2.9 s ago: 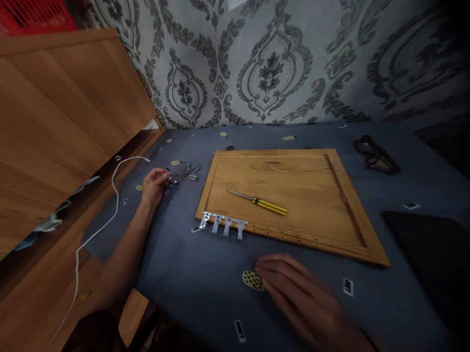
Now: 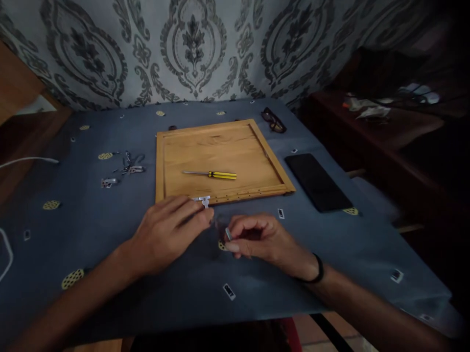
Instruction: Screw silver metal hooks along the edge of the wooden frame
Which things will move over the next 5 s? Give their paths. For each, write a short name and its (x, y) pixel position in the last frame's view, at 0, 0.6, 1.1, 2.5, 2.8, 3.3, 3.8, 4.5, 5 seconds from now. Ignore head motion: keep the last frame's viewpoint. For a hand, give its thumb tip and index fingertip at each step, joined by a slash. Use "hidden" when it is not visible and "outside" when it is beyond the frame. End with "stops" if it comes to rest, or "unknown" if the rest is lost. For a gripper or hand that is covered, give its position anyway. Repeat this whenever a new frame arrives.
silver metal hook: (224, 233) (219, 202) (219, 202) (221, 204) stops
left hand: (205, 219)/(211, 218) (218, 222)/(213, 198) (221, 212)/(214, 197) (218, 208)/(218, 196) (218, 207)/(218, 197) (219, 208)/(217, 196) (220, 210)/(217, 198) stops
right hand: (225, 246)/(235, 248) (216, 208)/(223, 219) (218, 208)/(223, 220) (228, 212)/(226, 216) (229, 210)/(225, 210) (234, 213)/(222, 202) stops

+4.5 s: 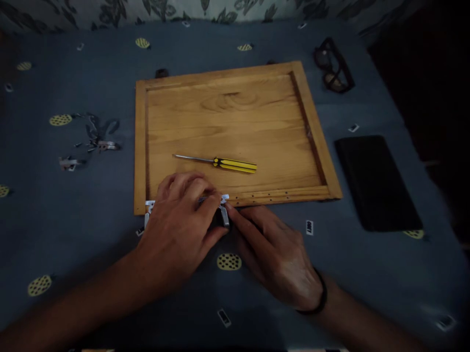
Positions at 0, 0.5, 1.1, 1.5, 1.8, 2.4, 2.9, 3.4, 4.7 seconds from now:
left hand: (222, 218)/(220, 200) (220, 217)/(219, 202) (211, 212)/(209, 198) (221, 218)/(215, 200) (221, 219)/(216, 199) (221, 217)/(219, 204) (222, 218)/(219, 203) (222, 218)/(221, 201) (216, 235)/(208, 200)

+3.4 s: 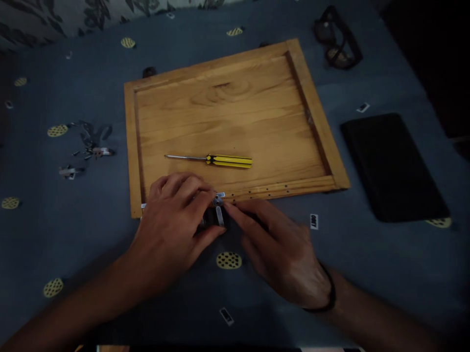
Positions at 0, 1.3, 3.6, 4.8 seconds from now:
silver metal hook: (219, 208) (217, 208) (219, 198) (218, 205)
left hand: (218, 216)/(216, 200) (214, 234)/(203, 199) unknown
right hand: (244, 222)/(224, 207) (238, 221)/(218, 207) (238, 212)/(220, 201) (238, 217)/(215, 204)

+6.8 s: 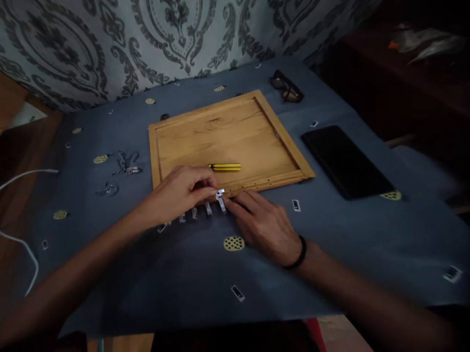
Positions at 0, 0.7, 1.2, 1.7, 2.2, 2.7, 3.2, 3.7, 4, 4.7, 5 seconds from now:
yellow and black screwdriver: (213, 166) (213, 166) (213, 166) (213, 166) (213, 166) (213, 166) (213, 166) (213, 166) (223, 153) (230, 166) (230, 166)
left hand: (215, 191)/(213, 197) (223, 192)/(217, 195) (221, 191)/(216, 195) (207, 179)/(209, 178) (224, 213)/(211, 195) (225, 212)/(214, 197) stops
right hand: (236, 207)/(221, 199) (237, 208)/(221, 200) (236, 207)/(222, 201) (235, 207)/(221, 201) (232, 208)/(221, 202) (234, 207)/(222, 202) (251, 195)/(232, 183) (233, 170)/(229, 167) (226, 144)/(239, 144) (229, 156)/(237, 155) (230, 157)/(240, 154)

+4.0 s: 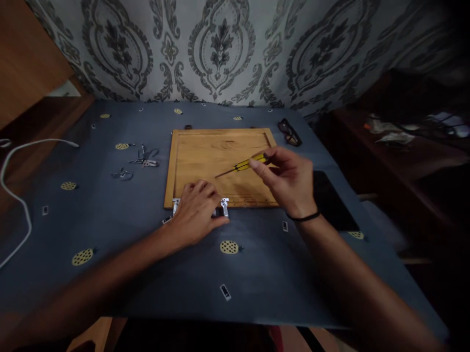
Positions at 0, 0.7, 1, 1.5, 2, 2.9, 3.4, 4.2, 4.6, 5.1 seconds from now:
yellow and black screwdriver: (241, 166) (249, 176) (250, 177) (251, 180) (247, 182) (251, 185) (238, 192) (232, 197) stops
left hand: (227, 219)/(221, 204) (227, 220)/(219, 205) (227, 219)/(220, 205) (227, 220)/(219, 206) (227, 219)/(219, 205) (225, 220)/(218, 206) (228, 219)/(219, 205) (227, 218)/(218, 205) (226, 213)/(215, 193) (191, 185)/(193, 184)
right hand: (247, 160)/(254, 163) (251, 169)/(255, 170) (252, 169)/(257, 170) (258, 169)/(261, 172) (247, 175)/(257, 175) (245, 179)/(260, 183) (238, 203)/(230, 198) (239, 211)/(224, 202) stops

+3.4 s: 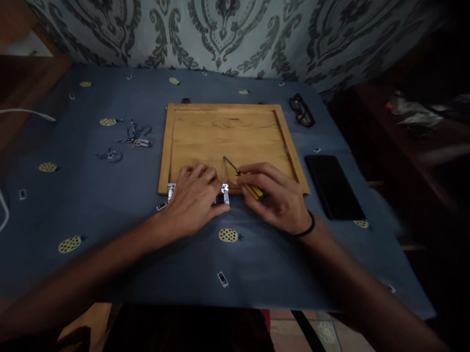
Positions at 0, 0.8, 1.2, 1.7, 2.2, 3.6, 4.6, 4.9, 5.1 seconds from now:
yellow and black screwdriver: (242, 177) (235, 182) (234, 183) (234, 182) (234, 183) (236, 182) (254, 161) (257, 164) (265, 165)
left hand: (228, 206)/(219, 191) (227, 205)/(218, 191) (227, 200)/(215, 178) (188, 168)/(191, 168) (229, 212)/(220, 187) (224, 204)/(221, 189) (227, 206)/(219, 190) stops
right hand: (241, 190)/(233, 184) (241, 197)/(226, 188) (237, 198)/(225, 189) (239, 197)/(228, 189) (236, 197)/(226, 188) (240, 197)/(226, 189) (250, 157)/(261, 153) (255, 165)/(258, 156) (270, 163)/(273, 151)

